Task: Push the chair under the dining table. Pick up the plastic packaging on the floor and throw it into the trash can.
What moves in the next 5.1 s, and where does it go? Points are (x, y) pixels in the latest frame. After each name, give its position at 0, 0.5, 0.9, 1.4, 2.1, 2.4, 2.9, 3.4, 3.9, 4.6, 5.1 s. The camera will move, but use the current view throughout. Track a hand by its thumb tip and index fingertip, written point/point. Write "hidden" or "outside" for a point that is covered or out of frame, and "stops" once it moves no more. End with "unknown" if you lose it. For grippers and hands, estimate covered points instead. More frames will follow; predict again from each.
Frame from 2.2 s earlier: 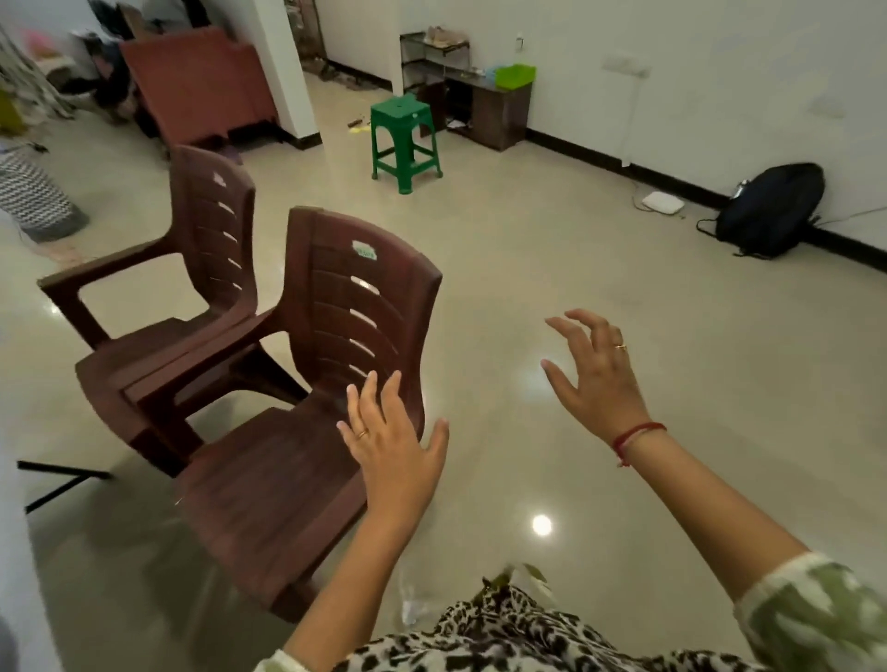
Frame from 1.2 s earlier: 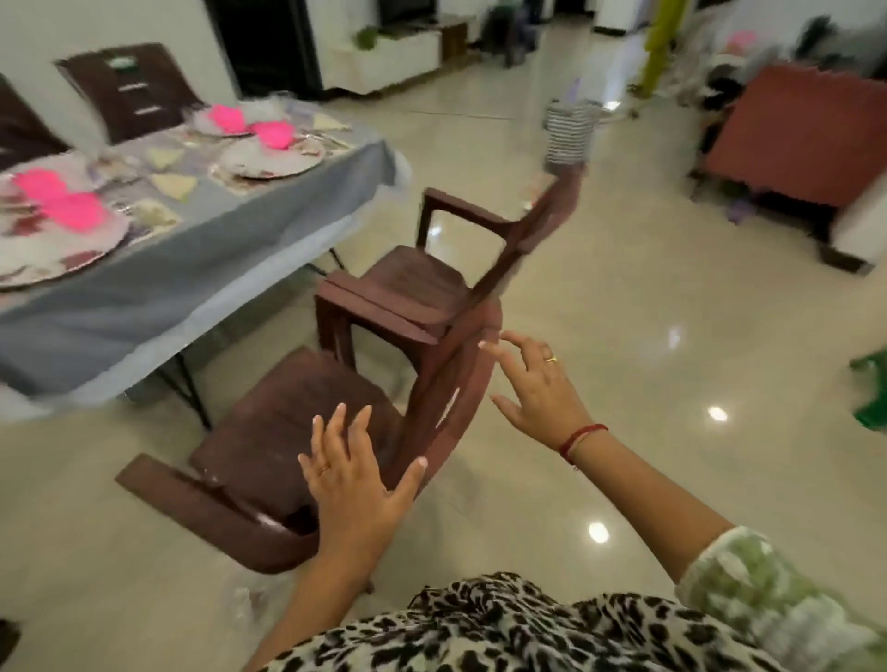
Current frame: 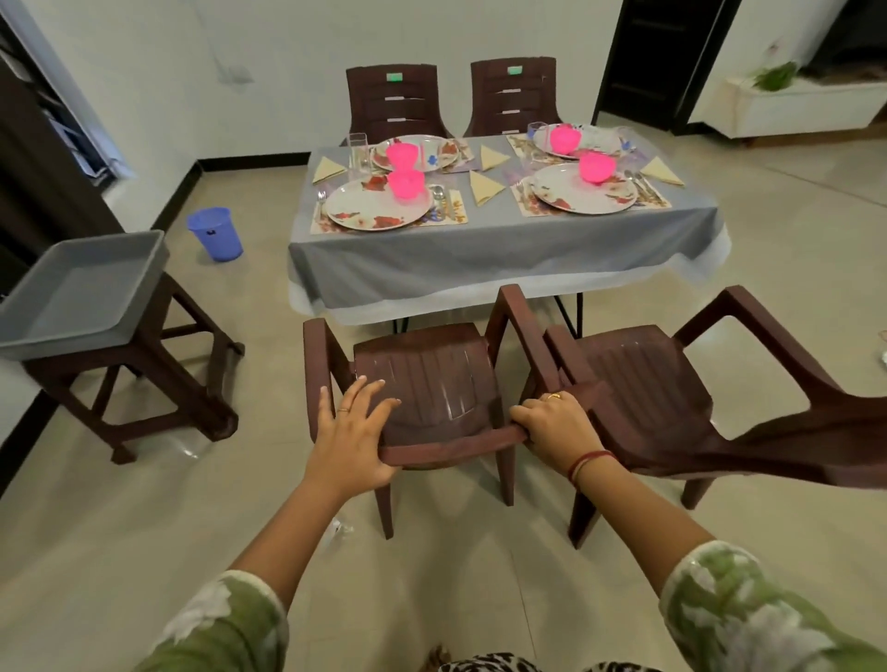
maroon plastic armchair: (432, 395) (422, 359) (420, 348) (430, 358) stops
maroon plastic armchair: (679, 409) (679, 409) (679, 409) (679, 409) (679, 409) (687, 404) (641, 360) (620, 338) (631, 338) (608, 335) (608, 335)
left hand: (397, 467)/(392, 410) (379, 387)/(374, 346) (379, 369)/(371, 332) (535, 411)/(506, 364) outside outside/(851, 389) (756, 379)/(720, 325) (712, 341)/(682, 297) (717, 338)/(675, 295) (733, 596)/(652, 564) outside
right hand: (526, 442)/(524, 436) (485, 365)/(483, 363) (473, 352)/(475, 344) (634, 396)/(656, 354) outside outside (828, 358)/(827, 358) (778, 325)/(775, 324) (763, 337)/(756, 307) (780, 487)/(748, 444) outside

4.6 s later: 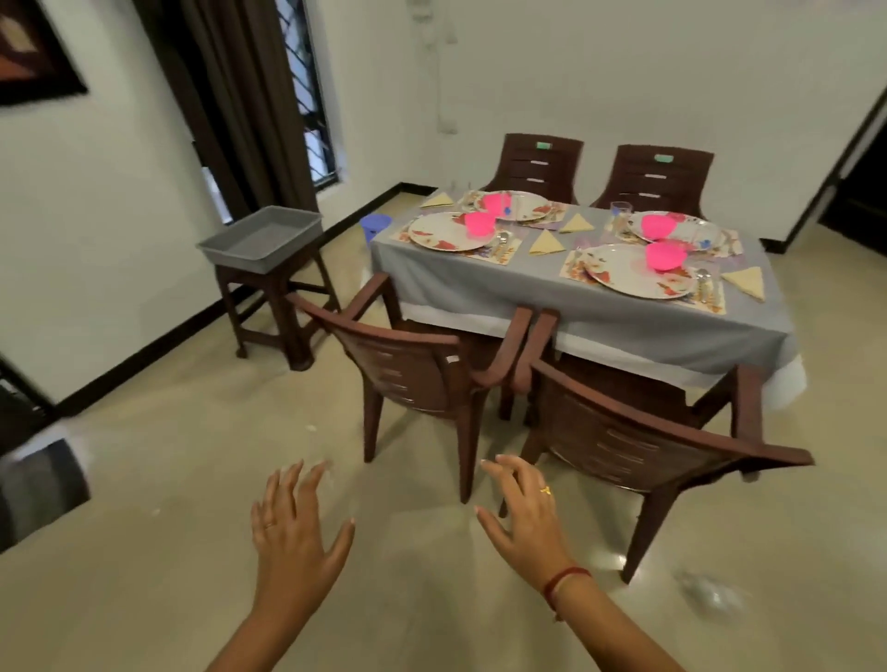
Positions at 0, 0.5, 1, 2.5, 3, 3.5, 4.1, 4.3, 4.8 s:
clear plastic wrapper with white label: (318, 468) (318, 468) (318, 468) (279, 434) (236, 342) (328, 479) (524, 534) (591, 532) (735, 532)
left hand: (351, 521)/(322, 472) (33, 573)/(8, 544) (94, 468)/(87, 449) (215, 398)/(211, 394) (194, 345)/(224, 299) (297, 476)/(337, 457) (532, 550)/(530, 526) (620, 548)/(613, 523) (798, 548)/(779, 523)
right hand: (478, 504)/(484, 465) (187, 515)/(194, 478) (195, 447)/(204, 423) (268, 425)/(273, 419) (200, 332)/(210, 323) (295, 463)/(312, 455) outside outside outside

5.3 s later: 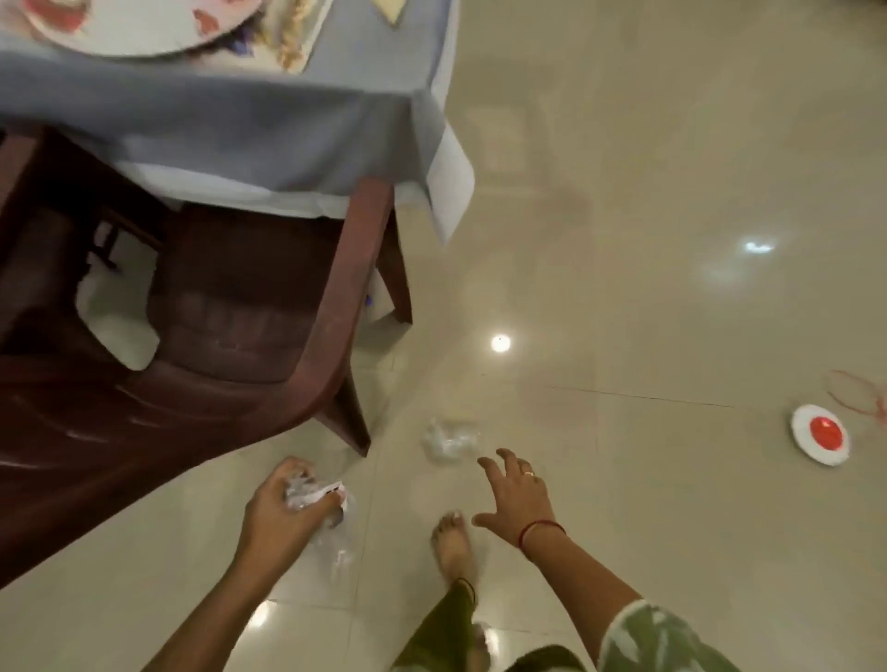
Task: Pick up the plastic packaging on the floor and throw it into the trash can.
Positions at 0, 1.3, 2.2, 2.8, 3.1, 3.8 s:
clear plastic wrapper with white label: (319, 506) (515, 345) hidden hidden hidden hidden
crumpled clear plastic bag: (450, 439) (645, 288) (808, 12) outside outside outside
left hand: (346, 497)/(319, 488) (532, 355)/(514, 340) outside outside outside outside
right hand: (470, 515)/(483, 456) (654, 310)/(676, 260) (844, 53)/outside outside outside outside

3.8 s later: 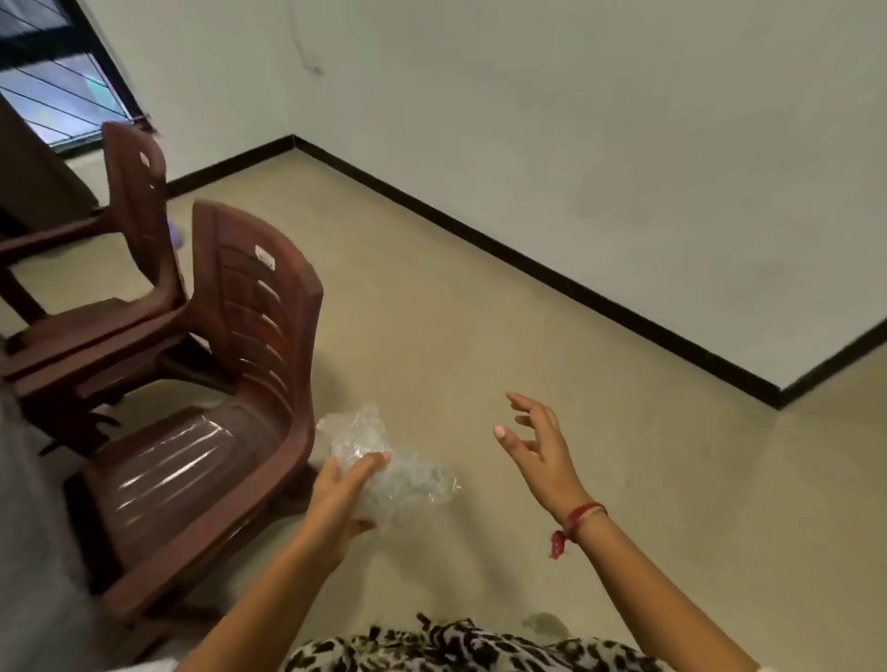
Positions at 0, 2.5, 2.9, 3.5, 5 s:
crumpled clear plastic bag: (385, 464) hidden hidden (206, 131) (20, 242)
crumpled white paper ball: hidden hidden hidden (224, 124) (44, 243)

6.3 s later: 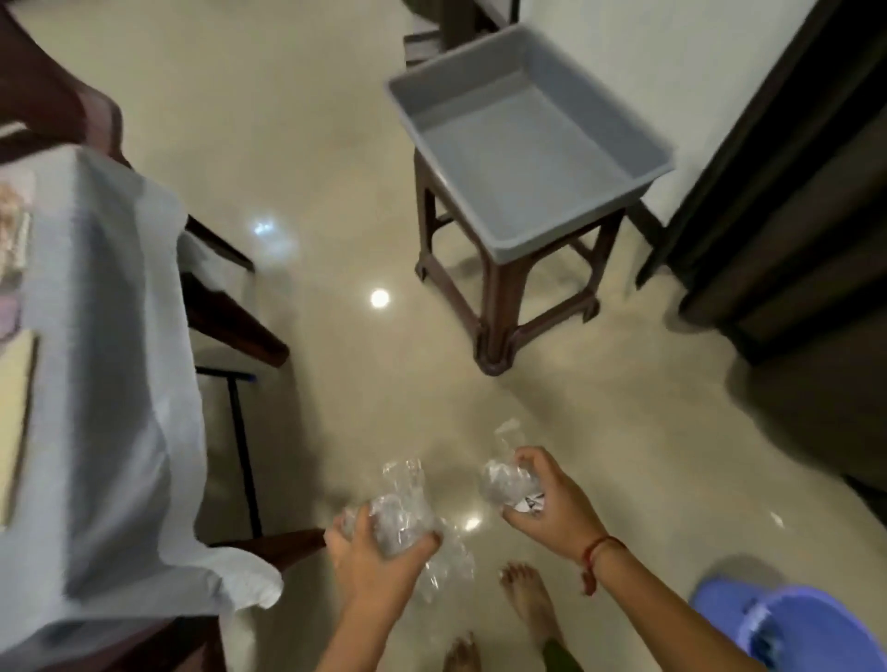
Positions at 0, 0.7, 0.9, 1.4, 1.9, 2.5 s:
crumpled clear plastic bag: (409, 527) outside outside outside outside outside
crumpled white paper ball: (528, 500) outside outside outside outside outside
small clear plastic wrapper: (506, 474) outside hidden outside outside outside
left hand: (439, 542)/(389, 500) outside outside outside outside/(848, 654) outside/(824, 623)
right hand: (499, 514)/(512, 464) outside outside outside outside outside

